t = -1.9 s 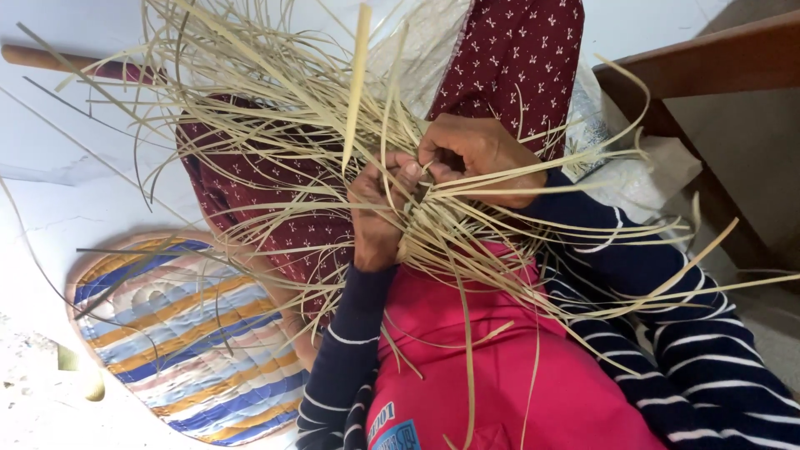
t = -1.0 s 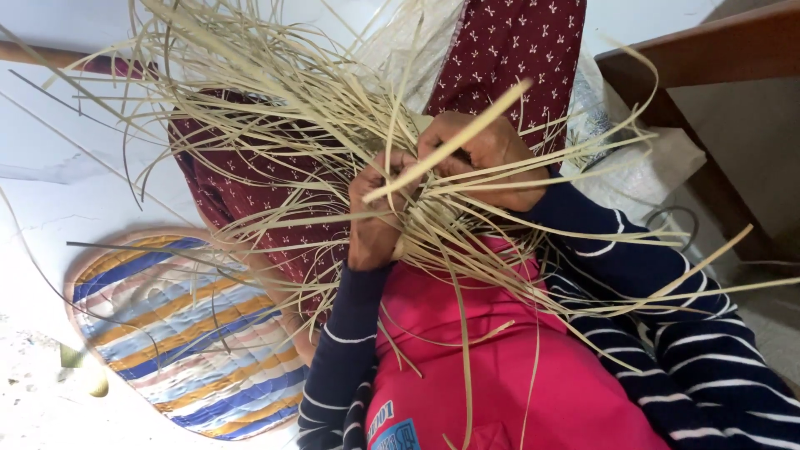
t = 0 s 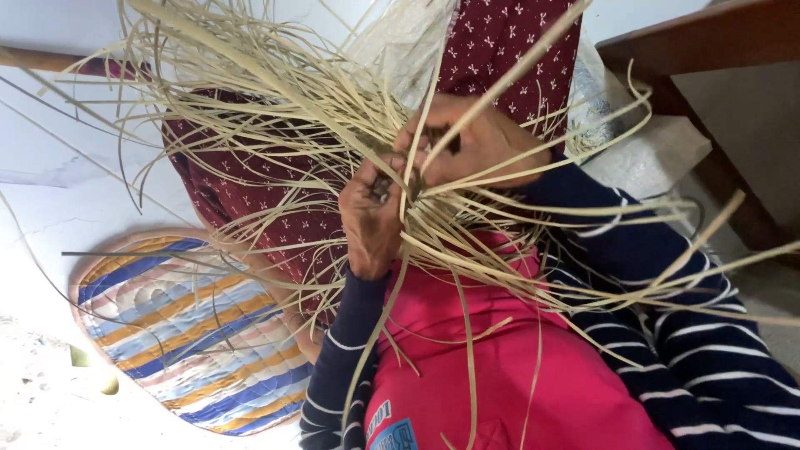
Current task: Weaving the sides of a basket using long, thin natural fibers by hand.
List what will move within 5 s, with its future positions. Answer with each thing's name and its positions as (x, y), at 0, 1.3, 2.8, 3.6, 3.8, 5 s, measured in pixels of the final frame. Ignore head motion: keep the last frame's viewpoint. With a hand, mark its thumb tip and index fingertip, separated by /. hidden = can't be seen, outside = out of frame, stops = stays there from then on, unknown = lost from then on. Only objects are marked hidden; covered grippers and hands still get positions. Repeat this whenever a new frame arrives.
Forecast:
left hand: (413, 171)/(411, 171) (409, 169)/(401, 164) (394, 173)/(402, 159) (398, 183)/(403, 175) (402, 188)/(402, 175) (407, 199)/(408, 209)
right hand: (417, 160)/(411, 155) (419, 157)/(420, 155) (428, 172)/(436, 162) (429, 154)/(422, 158) (435, 167)/(422, 167) (421, 189)/(421, 186)

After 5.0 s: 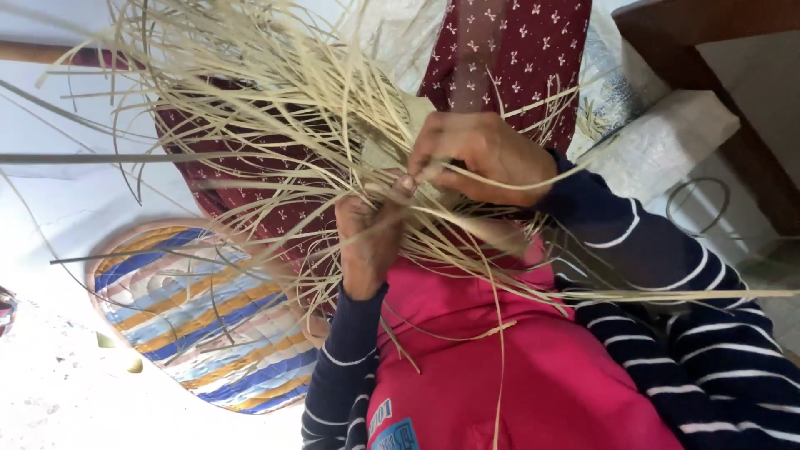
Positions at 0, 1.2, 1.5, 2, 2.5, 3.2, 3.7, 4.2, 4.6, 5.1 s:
partly woven straw basket: (402, 165) (408, 164) (411, 165) (409, 165) (408, 163) (411, 164) (411, 166) (414, 156) stops
left hand: (409, 189)/(410, 199) (421, 180)/(412, 174) (423, 176)/(425, 178) (416, 172)/(421, 185) (418, 179)/(407, 164) (420, 169)/(418, 196) (426, 177)/(417, 200) (417, 163)/(417, 188) (432, 163)/(419, 192) (442, 171)/(431, 168)
right hand: (422, 179)/(422, 176) (427, 161)/(419, 155) (430, 165)/(422, 172) (447, 180)/(435, 186) (431, 147)/(419, 146) (460, 169)/(450, 187) (441, 166)/(438, 173) (471, 189)/(460, 188) (468, 145)/(455, 150) (460, 150)/(439, 144)

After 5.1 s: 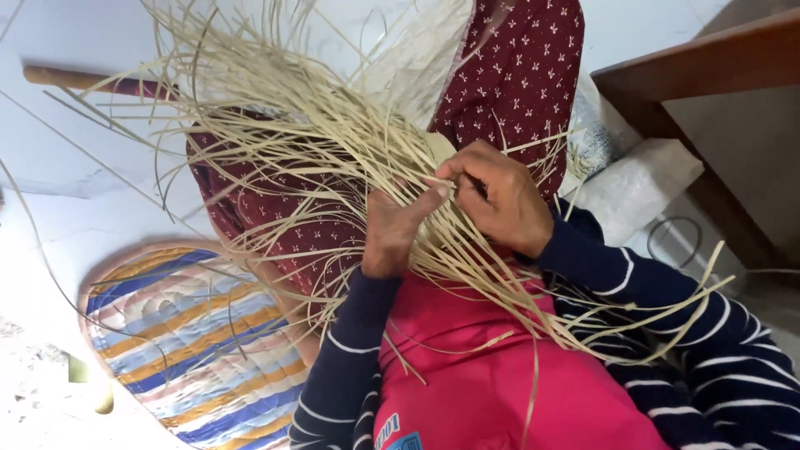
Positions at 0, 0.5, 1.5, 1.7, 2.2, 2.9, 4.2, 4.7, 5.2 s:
partly woven straw basket: (420, 188) (421, 183) (422, 179) (426, 173) (409, 161) (403, 162) (408, 158) (412, 155) (422, 151)
left hand: (442, 202)/(431, 200) (449, 197)/(432, 182) (433, 176)/(427, 167) (416, 181)/(424, 164) (407, 148)/(387, 164) (430, 158)/(414, 153) (428, 156)/(418, 181) (426, 145)/(404, 183) (443, 148)/(414, 141)
right hand: (461, 183)/(442, 177) (465, 182)/(453, 187) (364, 340)/(356, 320) (413, 235)/(416, 168) (426, 215)/(434, 160) (441, 157)/(413, 143) (433, 153)/(426, 147) (439, 135)/(442, 134) (396, 233)/(385, 201)

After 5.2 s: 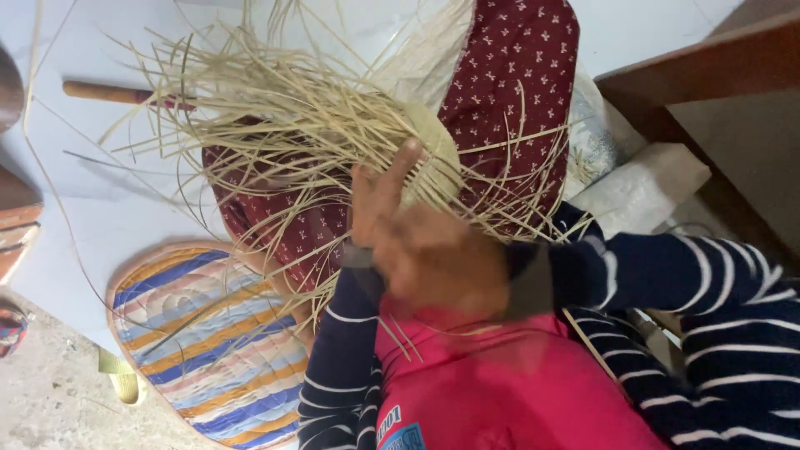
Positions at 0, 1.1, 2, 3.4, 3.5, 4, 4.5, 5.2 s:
partly woven straw basket: (410, 160) (401, 181) (384, 187) (380, 185) (378, 184) (376, 187) (379, 184) (384, 184)
left hand: (432, 156)/(404, 151) (391, 241)/(381, 223) (384, 232)/(387, 230) (371, 227)/(374, 221) (359, 225)/(359, 226) (354, 226)/(358, 228) (378, 206)/(377, 227) (378, 208)/(377, 202)
right hand: (388, 239)/(374, 208) (373, 318)/(378, 315) (431, 201)/(393, 212) (388, 232)/(385, 236) (390, 235)/(381, 240) (407, 243)/(384, 240) (402, 244)/(376, 240) (404, 236)/(389, 234)

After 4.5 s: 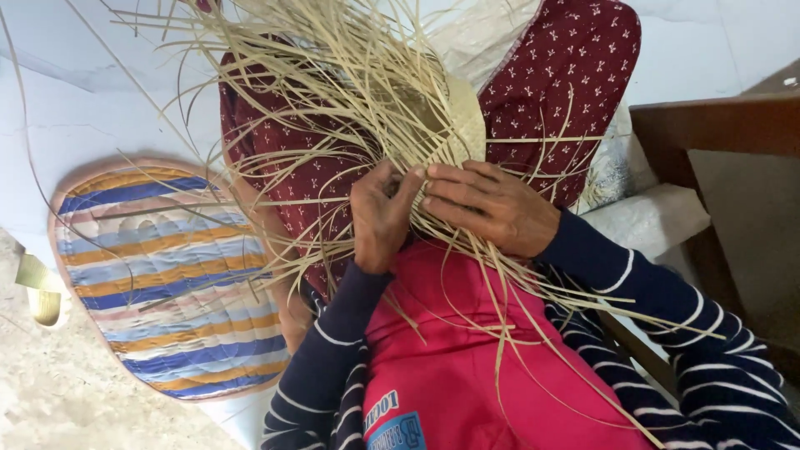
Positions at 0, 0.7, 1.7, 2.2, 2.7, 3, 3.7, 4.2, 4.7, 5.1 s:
left hand: (420, 169)/(411, 192) (418, 171)/(416, 165) (444, 173)/(439, 166) (424, 220)/(419, 216) (421, 198)/(422, 201) (420, 198)/(421, 202) (420, 197)/(425, 202) (424, 200)/(427, 214) (430, 199)/(425, 208) (430, 194)/(426, 206)
right hand: (442, 213)/(419, 203) (442, 207)/(428, 200) (483, 155)/(464, 144) (481, 147)/(448, 139) (479, 153)/(453, 147) (519, 132)/(491, 102) (429, 182)/(429, 182) (435, 199)/(440, 200) (417, 185)/(428, 184) (426, 190)/(428, 183)

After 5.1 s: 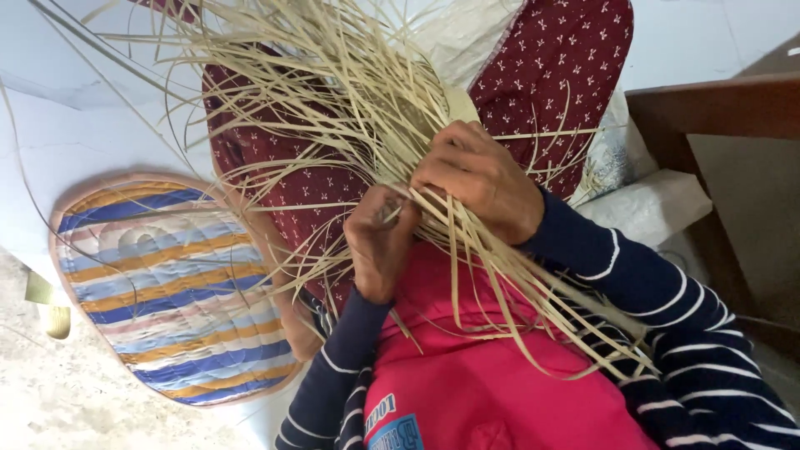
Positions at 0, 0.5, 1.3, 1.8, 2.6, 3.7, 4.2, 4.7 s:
left hand: (421, 194)/(417, 206) (408, 193)/(411, 197) (413, 197)/(420, 203) (426, 207)/(415, 195) (436, 201)/(430, 197) (436, 191)/(436, 194) stops
right hand: (416, 191)/(418, 183) (418, 200)/(426, 201) (423, 200)/(427, 198) (416, 179)/(422, 181) (425, 193)/(428, 191) (432, 188)/(436, 182) (447, 202)/(438, 197) (436, 177)/(436, 160)

